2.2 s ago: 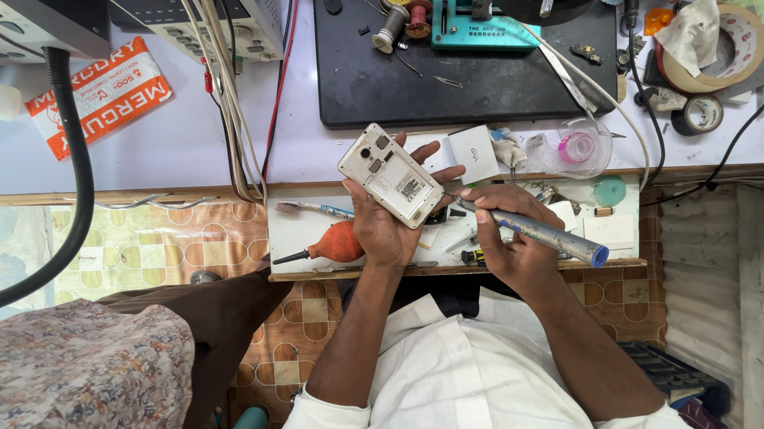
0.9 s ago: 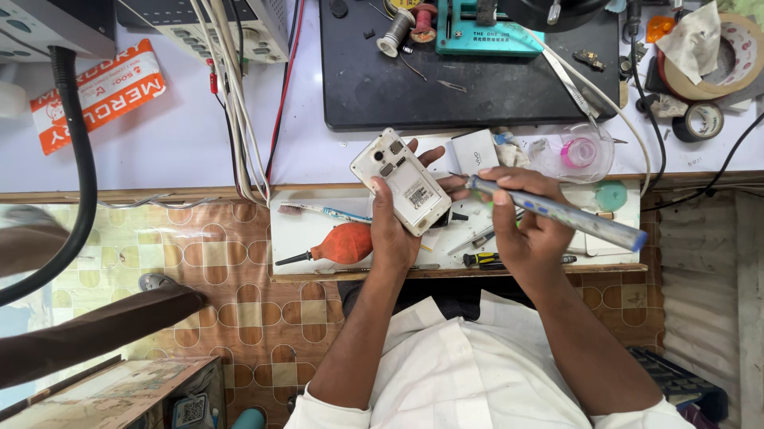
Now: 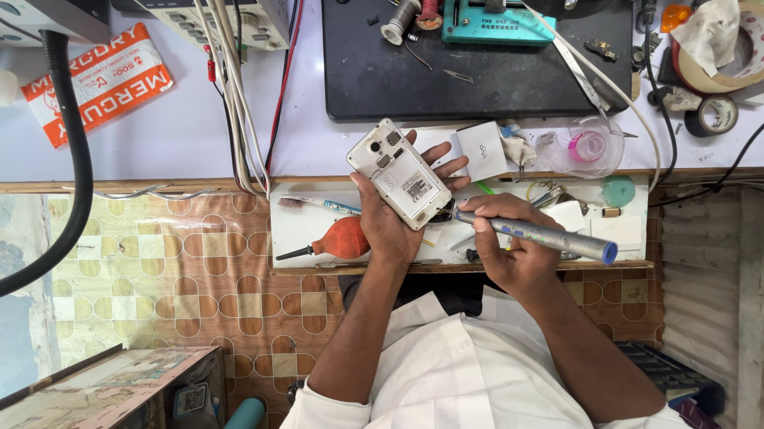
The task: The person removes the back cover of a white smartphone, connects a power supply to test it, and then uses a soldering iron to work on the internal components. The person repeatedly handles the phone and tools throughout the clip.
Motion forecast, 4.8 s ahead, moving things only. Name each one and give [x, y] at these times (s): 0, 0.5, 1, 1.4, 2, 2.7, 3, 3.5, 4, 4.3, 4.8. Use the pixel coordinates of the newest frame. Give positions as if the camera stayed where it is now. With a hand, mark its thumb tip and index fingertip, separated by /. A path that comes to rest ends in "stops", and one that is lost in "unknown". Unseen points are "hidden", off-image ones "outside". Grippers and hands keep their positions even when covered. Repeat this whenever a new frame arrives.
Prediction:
silver electric screwdriver with blue cap: [534, 232] [523, 245] [527, 244] [526, 243] [536, 242] [543, 205] [537, 225] [519, 245] [521, 245] [523, 245] [564, 227]
right hand: [474, 220]/[480, 212] [468, 226]/[475, 218] [471, 223]/[477, 216] [472, 224]/[479, 216] [482, 223]/[489, 216] [485, 186]/[495, 174] [479, 214]/[487, 205] [464, 222]/[472, 217] [469, 222]/[475, 217] [470, 221]/[475, 216] [499, 206]/[507, 195]

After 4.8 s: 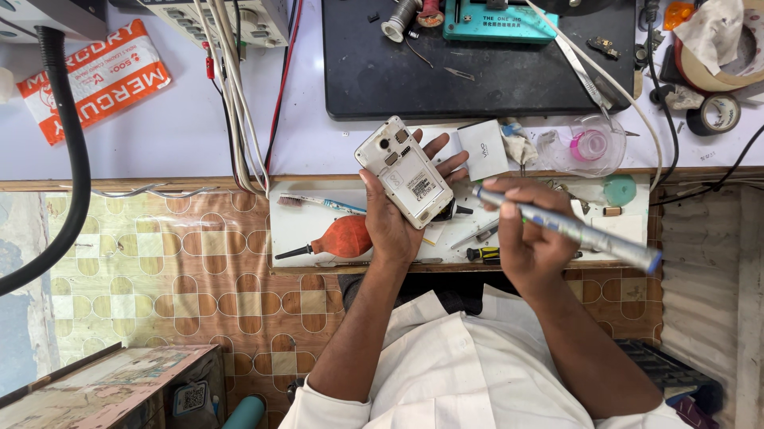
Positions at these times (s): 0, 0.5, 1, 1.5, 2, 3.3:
white smartphone without back cover: [403, 172] [408, 174] [403, 172] [400, 170] [405, 166] [407, 125]
silver electric screwdriver with blue cap: [566, 226] [540, 187] [541, 239] [509, 261] [520, 250] [534, 211]
left hand: [358, 175]/[415, 133] [365, 173]/[423, 133] [352, 174]/[414, 132] [352, 174]/[411, 131] [368, 168]/[413, 137] [376, 144]/[402, 95]
right hand: [500, 206]/[509, 194] [484, 174]/[494, 164] [481, 228]/[488, 217] [452, 242]/[460, 235] [461, 239]/[465, 229] [474, 200]/[482, 190]

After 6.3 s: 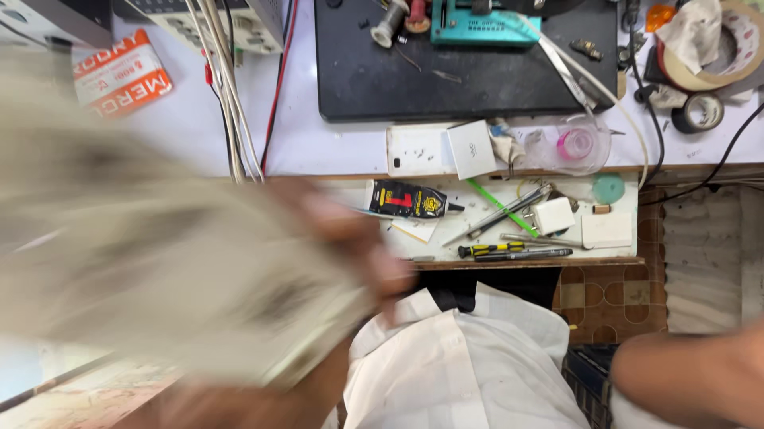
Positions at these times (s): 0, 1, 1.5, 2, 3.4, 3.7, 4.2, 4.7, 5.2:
white smartphone without back cover: [167, 244] [411, 193] [416, 196] [414, 197] [418, 194] [418, 195] [415, 201] stops
silver electric screwdriver with blue cap: hidden [532, 189] [516, 192] [517, 196] [525, 188] [533, 186] [513, 174] [510, 204] [499, 217]
left hand: [136, 306]/[286, 197] [379, 170]/[401, 125] [386, 172]/[407, 127] [389, 172]/[409, 121] [394, 170]/[417, 123] [390, 169]/[413, 123] [371, 160]/[433, 135] [374, 160]/[422, 129] [377, 162]/[406, 124]

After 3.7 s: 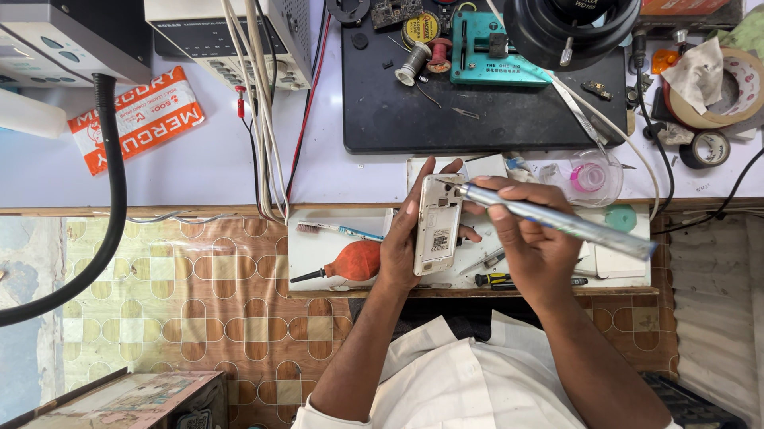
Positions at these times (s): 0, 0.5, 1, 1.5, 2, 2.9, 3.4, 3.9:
silver electric screwdriver with blue cap: [554, 220] [532, 207] [532, 236] [521, 249] [522, 250] [526, 247] [552, 231] [531, 234]
left hand: [412, 200]/[433, 155] [393, 190]/[451, 166] [395, 190]/[440, 161] [398, 192]/[425, 156] [399, 190]/[423, 154] [398, 191]/[432, 159] stops
right hand: [496, 210]/[507, 195] [482, 202]/[492, 189] [474, 235]/[485, 220] [463, 242]/[468, 230] [464, 242]/[469, 230] [470, 241]/[475, 225] [496, 225]/[506, 211] [477, 231]/[483, 216]

